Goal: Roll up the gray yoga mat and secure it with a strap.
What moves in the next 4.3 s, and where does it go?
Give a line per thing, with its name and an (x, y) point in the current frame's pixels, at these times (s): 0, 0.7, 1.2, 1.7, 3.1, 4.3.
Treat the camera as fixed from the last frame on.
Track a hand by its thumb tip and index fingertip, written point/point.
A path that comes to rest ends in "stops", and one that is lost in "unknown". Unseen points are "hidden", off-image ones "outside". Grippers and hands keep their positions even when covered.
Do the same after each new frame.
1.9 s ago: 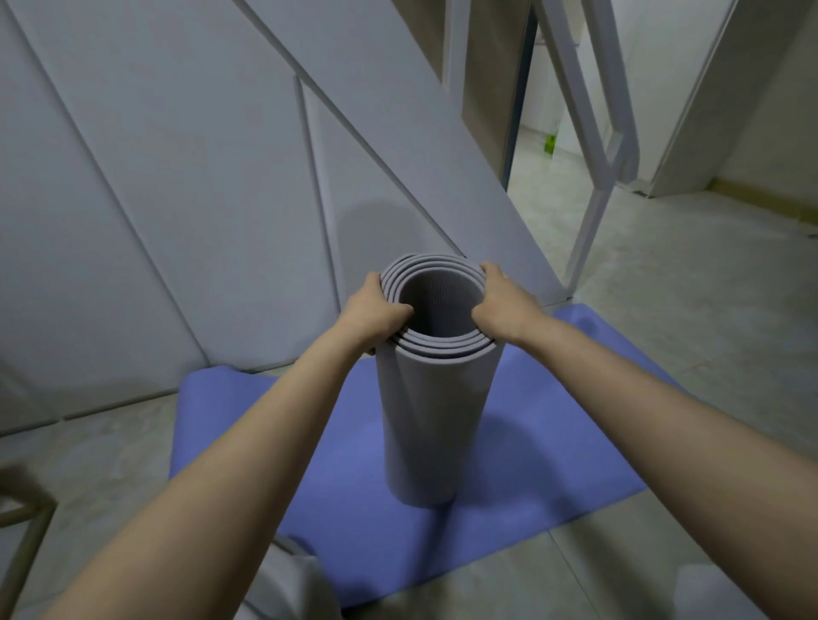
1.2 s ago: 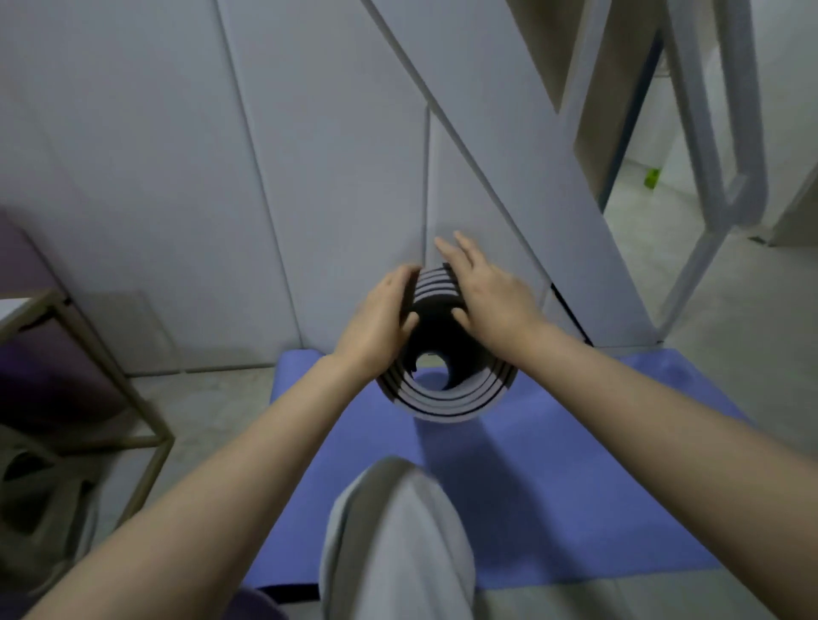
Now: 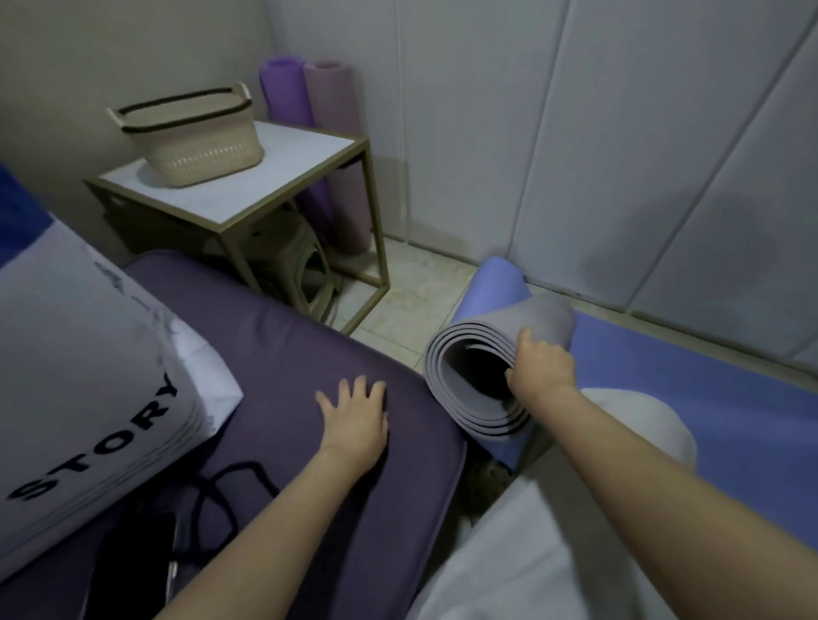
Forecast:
gray yoga mat: (501, 355) (510, 370) (518, 372) (523, 377) (764, 314) outside
black elastic strap: (236, 483) (236, 483) (381, 369) (393, 370) (772, 201) outside
black elastic strap: (208, 522) (208, 522) (373, 412) (407, 409) hidden hidden
left hand: (381, 405)/(381, 378) (306, 462)/(302, 434) (413, 410)/(446, 384) (387, 405)/(389, 389) (738, 216)/(760, 215) outside
right hand: (516, 359)/(531, 319) (529, 374)/(546, 334) (536, 381)/(555, 339) (545, 383)/(558, 344) outside outside

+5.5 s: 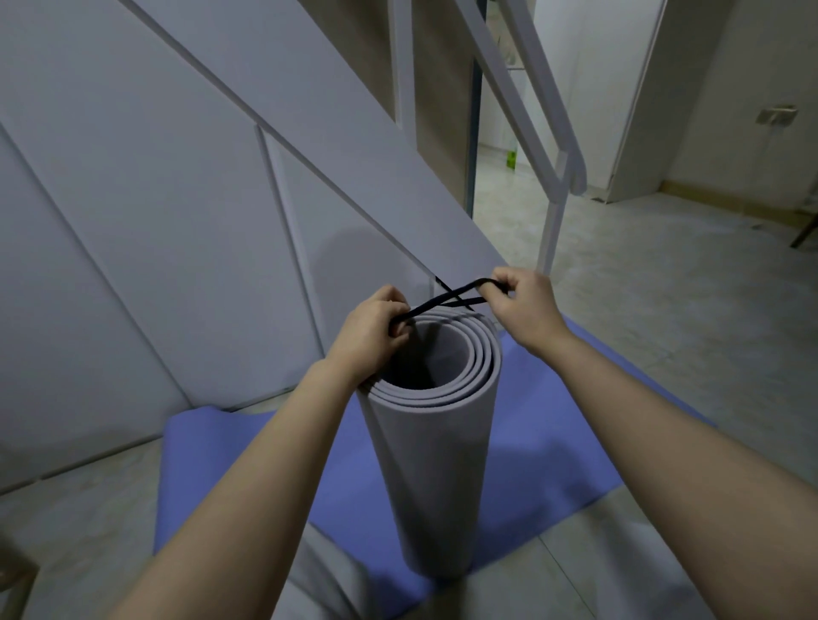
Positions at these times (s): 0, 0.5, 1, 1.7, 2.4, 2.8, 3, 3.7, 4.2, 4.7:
gray yoga mat: (433, 441) (431, 439) (426, 440) (448, 432) (447, 433) (440, 432) (436, 434) (452, 434) (435, 431) (435, 433)
black elastic strap: (447, 297) (450, 330) (432, 326) (440, 321) (446, 330) (439, 328) (433, 330) (466, 355) (437, 365) (435, 376)
left hand: (402, 322)/(401, 328) (388, 319)/(396, 326) (378, 313)/(393, 314) (402, 328)/(385, 333) (404, 358)/(378, 355) (407, 375)/(389, 352) (413, 372)/(389, 349) (415, 362)/(415, 372) (390, 405)/(371, 374) (394, 409)/(388, 398)
right hand: (479, 281)/(509, 296) (478, 342)/(513, 365) (418, 414)/(454, 345) (465, 375)/(478, 331) (465, 364)/(505, 314) (453, 356)/(499, 324) (443, 353)/(492, 323) (471, 344)/(514, 323) (456, 374)/(497, 341) (458, 374)/(487, 352)

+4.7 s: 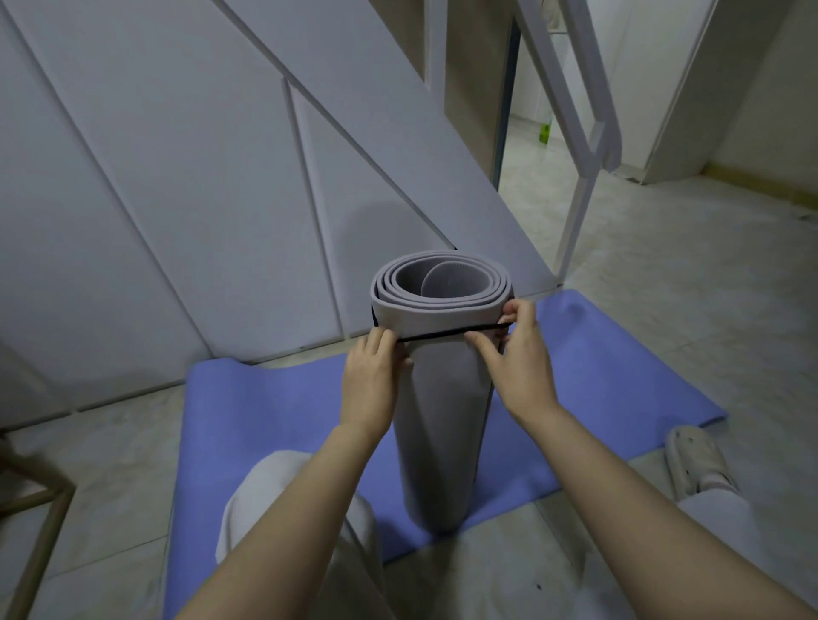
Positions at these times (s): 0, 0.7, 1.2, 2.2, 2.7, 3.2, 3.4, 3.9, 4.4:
gray yoga mat: (440, 387) (473, 406) (463, 397) (464, 402) (465, 398) (470, 399) (469, 402) (467, 407) (455, 418)
black elastic strap: (444, 334) (462, 354) (442, 348) (461, 361) (463, 360) (468, 372) (467, 379) (466, 392) (450, 435)
left hand: (402, 363)/(397, 351) (467, 385)/(456, 352) (415, 299)/(415, 317) (405, 343)/(400, 327) (409, 343)/(423, 333) (424, 308)/(427, 325) (422, 320)/(429, 336) (403, 351)/(405, 358) (397, 335)/(414, 338)
right hand: (466, 332)/(497, 313) (506, 336)/(491, 281) (487, 343)/(478, 309) (541, 336)/(541, 316) (521, 339)/(512, 353) (523, 352)/(522, 354) (526, 358)/(521, 356) (524, 372)/(519, 371) (521, 385)/(518, 379)

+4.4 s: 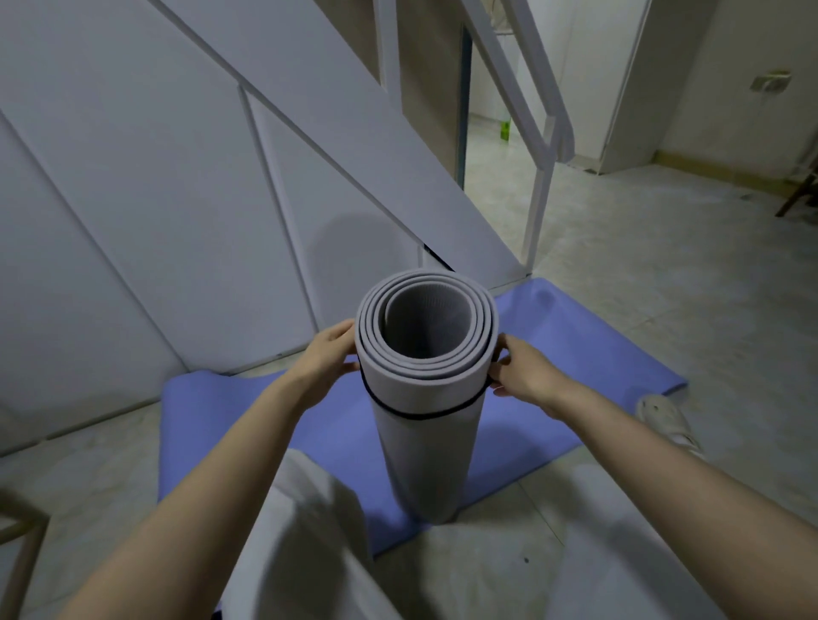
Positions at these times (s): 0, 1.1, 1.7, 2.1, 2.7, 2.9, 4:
gray yoga mat: (428, 399) (421, 410) (411, 402) (418, 400) (413, 392) (421, 364) (424, 369)
black elastic strap: (424, 415) (419, 434) (406, 399) (413, 408) (410, 422) (425, 386) (422, 416)
left hand: (368, 326)/(384, 327) (372, 348)/(376, 356) (347, 334)/(357, 337) (353, 355)/(365, 357) (349, 387)/(360, 389) (365, 373)/(377, 386) (374, 404)/(381, 404)
right hand: (487, 362)/(484, 357) (492, 376)/(499, 371) (473, 330)/(478, 343) (487, 363)/(497, 365) (468, 381)/(462, 386) (461, 359)/(454, 364) (464, 402)/(459, 409)

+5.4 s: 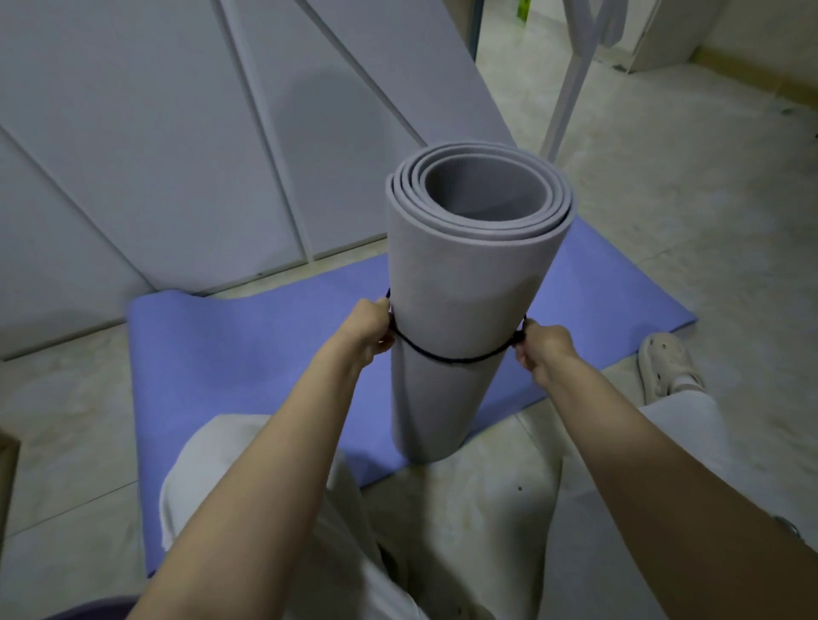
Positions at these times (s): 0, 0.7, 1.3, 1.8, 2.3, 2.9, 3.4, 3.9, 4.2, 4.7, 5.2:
gray yoga mat: (460, 304) (456, 301) (451, 308) (447, 313) (452, 335) (318, 281) (0, 333) outside outside outside outside
black elastic strap: (454, 360) (448, 366) (445, 386) outside stops
left hand: (384, 307)/(388, 314) (384, 303)/(382, 311) (394, 327)/(389, 325) (367, 209)/(397, 222) (406, 202)/(397, 198) (126, 221)/(131, 189) outside unknown
right hand: (523, 326)/(520, 335) (514, 322)/(518, 331) (505, 340)/(508, 355) (526, 331)/(513, 319) (455, 305)/(472, 257) (285, 295)/(264, 260) outside outside outside outside outside

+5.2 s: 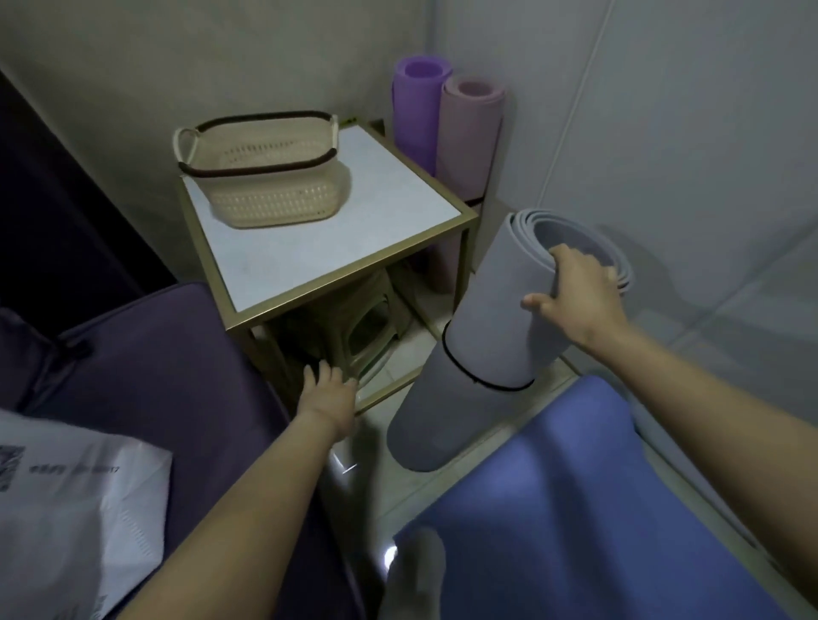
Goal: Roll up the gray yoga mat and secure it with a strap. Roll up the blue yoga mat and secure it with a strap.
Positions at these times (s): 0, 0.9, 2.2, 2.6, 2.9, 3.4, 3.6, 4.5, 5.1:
gray yoga mat: (501, 335) (528, 212) (491, 303) stops
blue yoga mat: (588, 531) (588, 531) (588, 531) (588, 531) (588, 531) (588, 531) (587, 602) outside outside
left hand: (348, 405)/(350, 370) (462, 211)/(466, 187) (460, 278)/(484, 246) (464, 444)/(467, 425) (485, 502)/(469, 468) (513, 482)/(502, 483) (528, 494)/(515, 493) (592, 549)/(603, 546) outside
right hand: (524, 294)/(551, 256) (537, 166)/(542, 144) (570, 250)/(556, 240) (563, 438)/(553, 401) (540, 475)/(524, 442) (541, 489)/(520, 436) (572, 523)/(560, 479) (695, 581)/(684, 560) outside

